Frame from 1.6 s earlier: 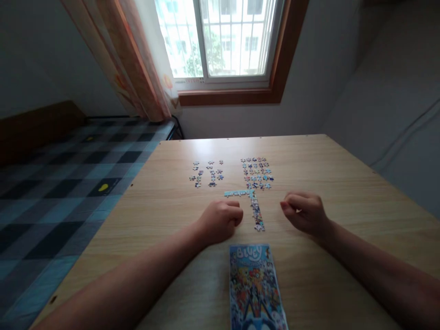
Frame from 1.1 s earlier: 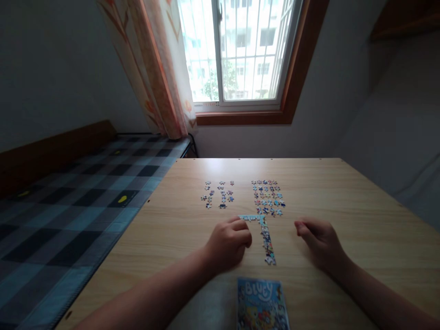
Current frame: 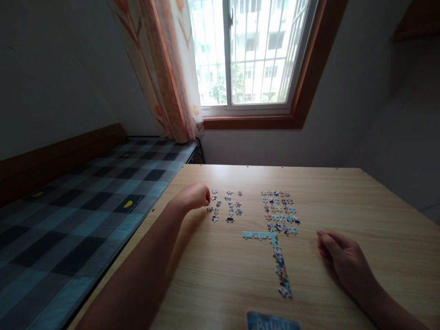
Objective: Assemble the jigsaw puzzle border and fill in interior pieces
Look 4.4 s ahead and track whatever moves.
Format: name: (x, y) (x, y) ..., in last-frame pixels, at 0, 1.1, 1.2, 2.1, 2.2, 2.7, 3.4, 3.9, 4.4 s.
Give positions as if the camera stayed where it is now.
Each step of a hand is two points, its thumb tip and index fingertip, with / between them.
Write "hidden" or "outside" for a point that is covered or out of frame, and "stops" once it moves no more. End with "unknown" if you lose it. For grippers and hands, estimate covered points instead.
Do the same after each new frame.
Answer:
dark blue jigsaw corner piece: (219, 204) (219, 204) (219, 204) (219, 204) (219, 204) (219, 203) (220, 202) (220, 201) (262, 220)
left hand: (205, 204)/(209, 205) (198, 217)/(196, 218) (198, 217)/(196, 218) (211, 184)/(206, 190) (213, 185)/(208, 189) (219, 202)/(214, 201) (217, 204)/(218, 204) (217, 202)/(219, 202) (256, 221)/(259, 221)

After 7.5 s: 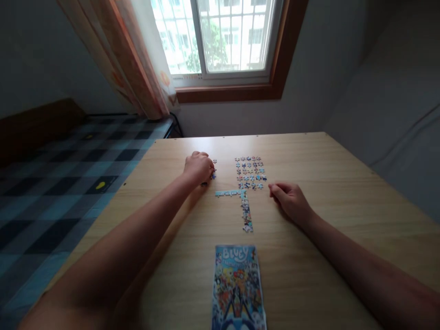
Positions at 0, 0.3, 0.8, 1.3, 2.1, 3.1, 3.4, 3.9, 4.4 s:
purple multicolored jigsaw edge piece: (214, 170) (215, 169) (222, 164) (238, 222) (244, 228) (253, 234) stops
left hand: (213, 170)/(214, 169) (216, 170)/(214, 169) (222, 168)/(220, 167) (238, 218)/(242, 216) (244, 224)/(244, 222) (238, 228)/(249, 227) stops
right hand: (269, 185)/(273, 199) (271, 185)/(274, 198) (270, 184)/(274, 198) (266, 193)/(272, 207) (250, 234)/(244, 237) (258, 238)/(257, 238) (256, 239)/(255, 240) (255, 239)/(254, 241) (256, 239)/(250, 232)

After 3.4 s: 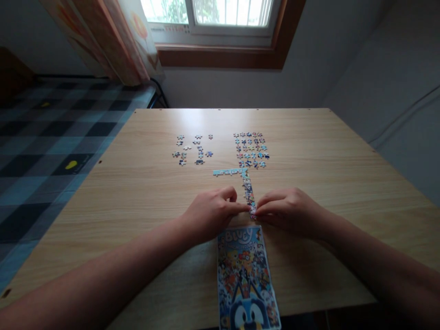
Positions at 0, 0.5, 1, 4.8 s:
left hand: (237, 210)/(250, 211) (237, 210)/(250, 211) (237, 209)/(251, 209) (254, 243)/(249, 238)
right hand: (259, 219)/(257, 219) (258, 219)/(256, 221) (258, 219)/(252, 212) unknown

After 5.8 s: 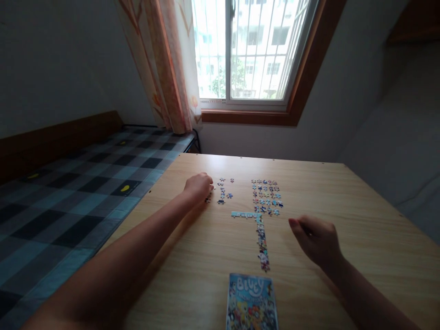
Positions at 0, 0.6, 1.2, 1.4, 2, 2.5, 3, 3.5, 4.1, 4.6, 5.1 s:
dark blue jigsaw corner piece: (211, 188) (228, 194) (256, 256) (258, 257) (272, 269) (270, 273) (269, 272) (268, 271) (268, 271) hidden hidden
left hand: (213, 187)/(211, 187) (227, 197)/(225, 198) (247, 269)/(252, 264) (246, 270)/(254, 264) (255, 266)/(260, 265) (256, 296)/(260, 287) (259, 298)/(270, 273) (259, 296)/(268, 274) (258, 297)/(264, 272) (260, 301)/(265, 272) (261, 303)/(267, 272)
right hand: (291, 222)/(302, 240) (286, 227)/(298, 247) (263, 268)/(260, 256) (261, 267)/(259, 257) (284, 272)/(277, 272) (278, 278)/(274, 277) (275, 266)/(268, 269) (275, 273)/(266, 270) (279, 271)/(266, 269) (273, 271)/(266, 269) (273, 269)/(266, 267)

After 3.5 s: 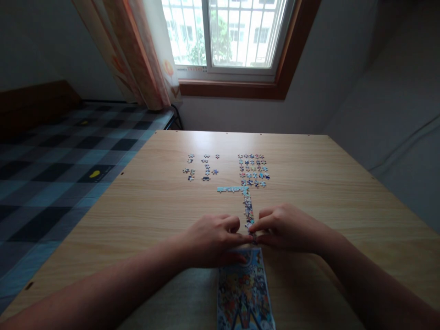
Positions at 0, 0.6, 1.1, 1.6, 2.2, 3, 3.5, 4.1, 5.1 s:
left hand: (244, 262)/(253, 242) (244, 263)/(249, 241) (246, 266)/(251, 240) (247, 268)/(252, 241) (244, 254)/(246, 245) (233, 237)/(211, 235) (234, 257)/(213, 242) (235, 256)/(215, 244) (230, 222)/(212, 233)
right hand: (260, 240)/(251, 239) (264, 238)/(252, 238) (258, 238)/(251, 238) (257, 236)/(251, 236) (265, 237)/(273, 238) (264, 202)/(287, 212) (259, 209)/(283, 216) (259, 245)/(280, 236) (268, 195)/(290, 210)

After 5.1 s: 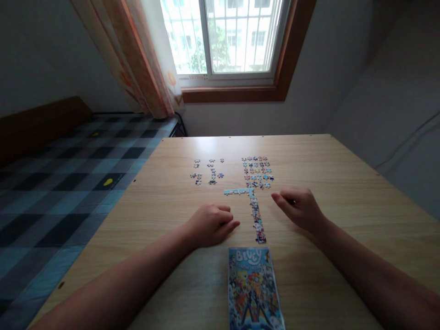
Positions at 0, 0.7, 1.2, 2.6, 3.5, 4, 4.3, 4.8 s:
left hand: (237, 222)/(221, 234) (208, 184)/(209, 195) (167, 161)/(172, 163) (178, 177)/(183, 177) (177, 159)/(182, 161) (179, 155)/(181, 155) (183, 155)/(183, 155) (185, 153)/(185, 154)
right hand: (273, 195)/(294, 210) (279, 176)/(284, 192) (284, 167)/(289, 179) (287, 171)/(290, 184) (284, 172)/(288, 185) stops

